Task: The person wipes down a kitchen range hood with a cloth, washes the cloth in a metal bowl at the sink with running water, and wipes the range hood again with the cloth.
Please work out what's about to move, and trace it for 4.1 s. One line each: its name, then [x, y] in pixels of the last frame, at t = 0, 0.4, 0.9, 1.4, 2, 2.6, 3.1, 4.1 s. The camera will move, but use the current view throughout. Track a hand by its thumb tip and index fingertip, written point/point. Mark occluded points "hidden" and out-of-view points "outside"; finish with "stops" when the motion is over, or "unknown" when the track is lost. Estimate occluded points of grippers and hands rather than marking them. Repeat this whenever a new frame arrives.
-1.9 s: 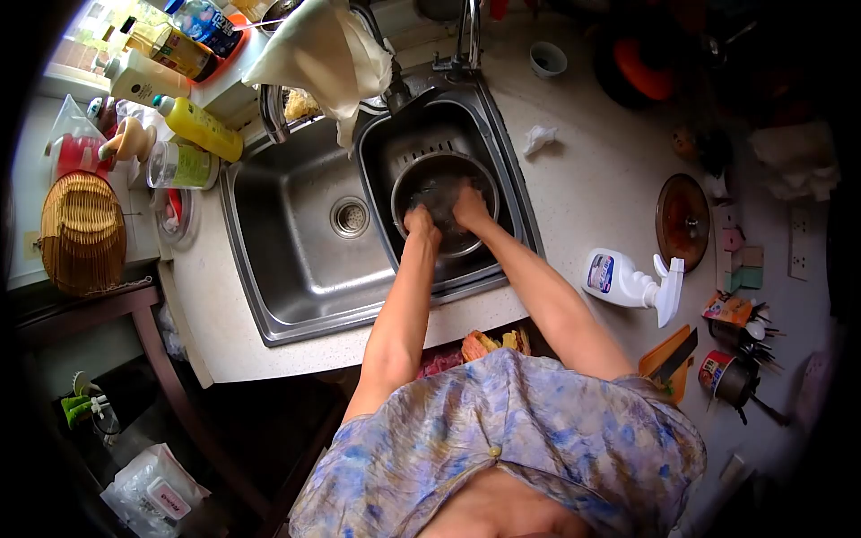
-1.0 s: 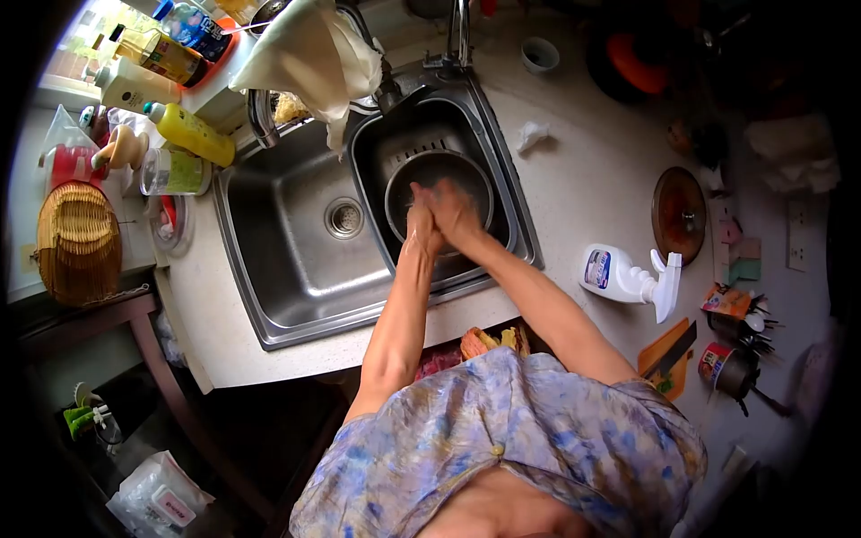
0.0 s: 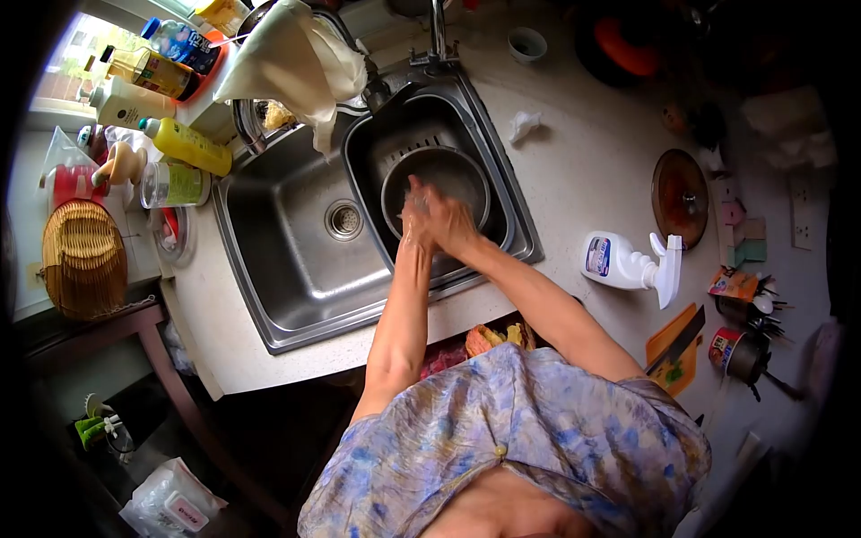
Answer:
gray cleaning cloth: [421, 203] [425, 196] [428, 190] [414, 221] [429, 207] [413, 216] [424, 203] [424, 199]
left hand: [413, 179]/[435, 178] [406, 186]/[429, 186] [402, 187]/[417, 190] [410, 176]/[430, 182] [398, 189]/[413, 188] [413, 182]/[431, 185] [392, 190]/[417, 186] [393, 186]/[408, 184]
right hand: [415, 206]/[423, 193] [419, 202]/[425, 194] [447, 193]/[445, 179] [408, 228]/[415, 193] [444, 202]/[440, 179] [405, 221]/[415, 200] [445, 201]/[442, 186] [440, 203]/[442, 186]

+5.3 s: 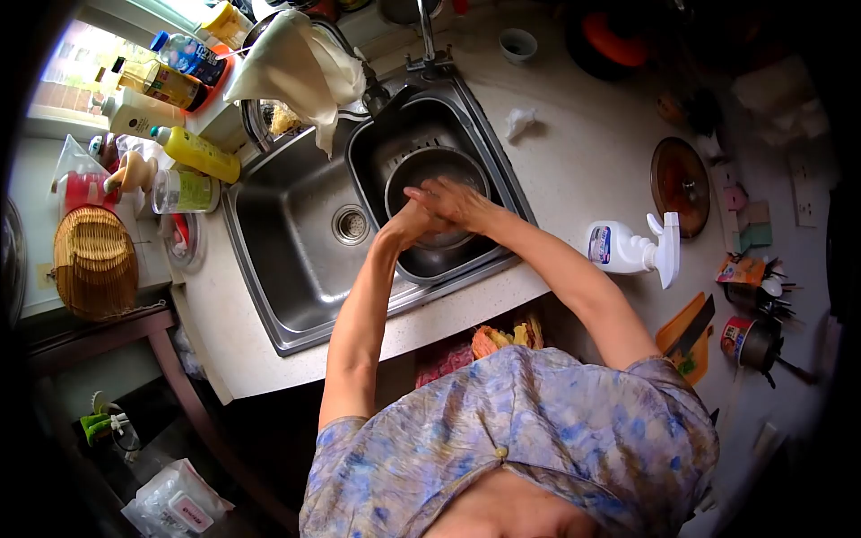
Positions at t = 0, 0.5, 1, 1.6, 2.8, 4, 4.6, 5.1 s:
gray cleaning cloth: hidden hidden [426, 200] [401, 191] [454, 317] [679, 522] hidden hidden
left hand: [453, 226]/[451, 214] [434, 208]/[425, 198] [427, 194]/[423, 181] [409, 210]/[391, 190] [440, 327]/[454, 298] [649, 531]/[651, 517] [676, 463]/[674, 453] [672, 466]/[671, 456]
right hand: [440, 213]/[410, 191] [439, 208]/[438, 197] [431, 214]/[431, 203] [422, 209]/[427, 183] [458, 334]/[473, 313] [679, 526]/[684, 520] unknown

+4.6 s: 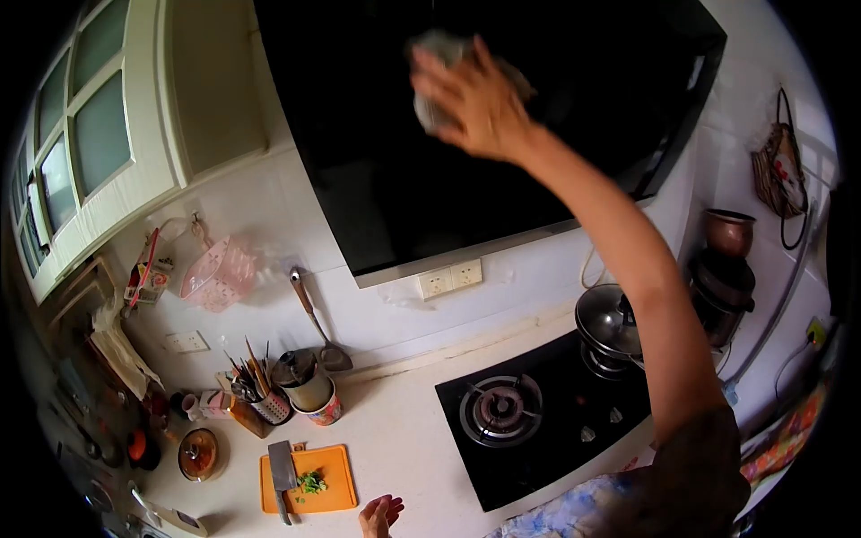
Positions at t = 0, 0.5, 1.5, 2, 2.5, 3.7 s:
gray cleaning cloth: [451, 78] [452, 115] [467, 106] [474, 101] [609, 99] [558, 206]
right hand: [439, 116]/[418, 82] [456, 144]/[430, 123] unknown

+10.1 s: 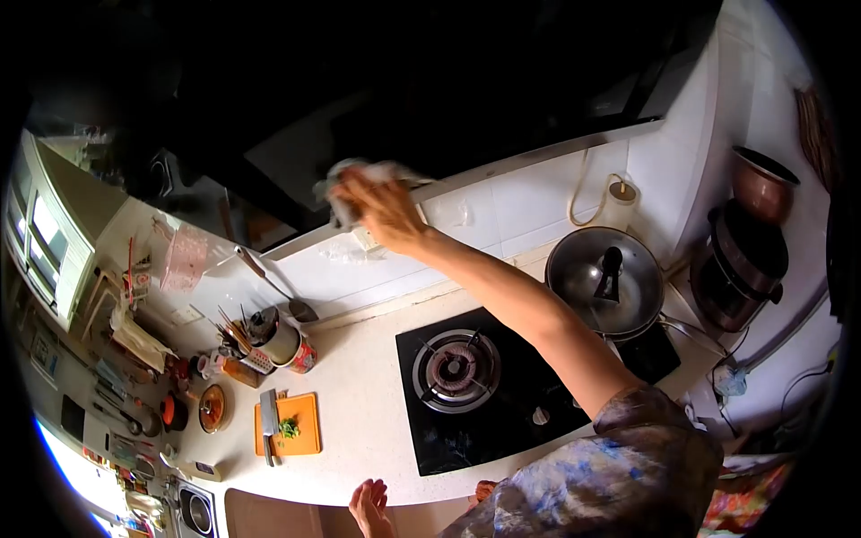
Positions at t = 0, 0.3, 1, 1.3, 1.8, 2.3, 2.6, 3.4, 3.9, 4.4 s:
gray cleaning cloth: [358, 188] [436, 147] [518, 39] [405, 85] [193, 138] [471, 147] [555, 154] [378, 85] [408, 169] [437, 124]
left hand: [366, 483]/[369, 478] [364, 493]/[366, 490] [362, 479]/[366, 475] [358, 490]/[363, 484] [367, 486]/[373, 483] [379, 472]/[386, 470] [402, 422]/[412, 418] [383, 400]/[416, 388] [384, 447]/[393, 442] [368, 473]/[373, 469]
right hand: [358, 191]/[358, 184] [461, 145]/[454, 137] [490, 53]/[499, 20] [393, 119]/[372, 89] [205, 115]/[159, 100] [484, 153]/[464, 148] [564, 159]/[550, 153] [404, 98]/[364, 78] [402, 182]/[378, 187] [429, 144]/[421, 121]

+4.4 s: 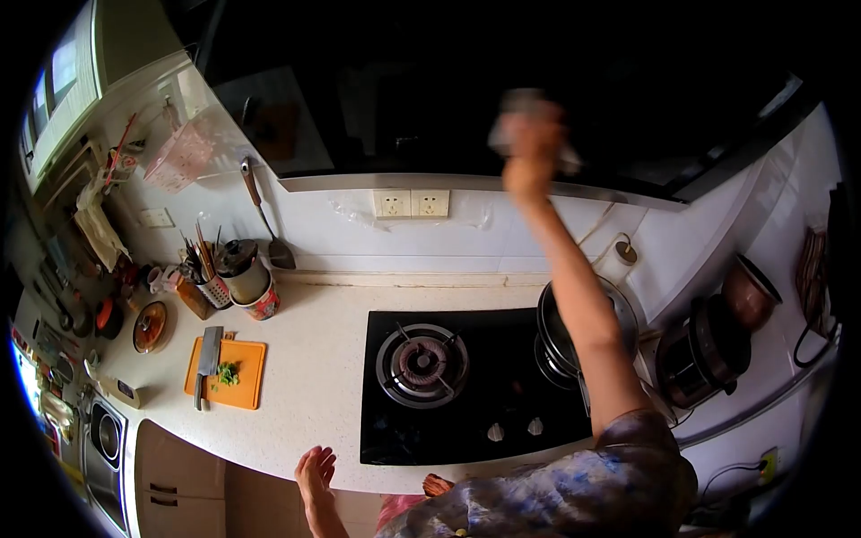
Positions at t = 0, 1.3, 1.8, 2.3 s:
gray cleaning cloth: [527, 128] [627, 163] [362, 66] [328, 169]
left hand: [314, 451]/[319, 448] [316, 477]/[320, 476] [300, 476]/[305, 475] [295, 469]/[300, 467]
right hand: [509, 142]/[517, 118] [620, 177]/[637, 148] [371, 76]/[343, 46] [306, 183]/[280, 175]

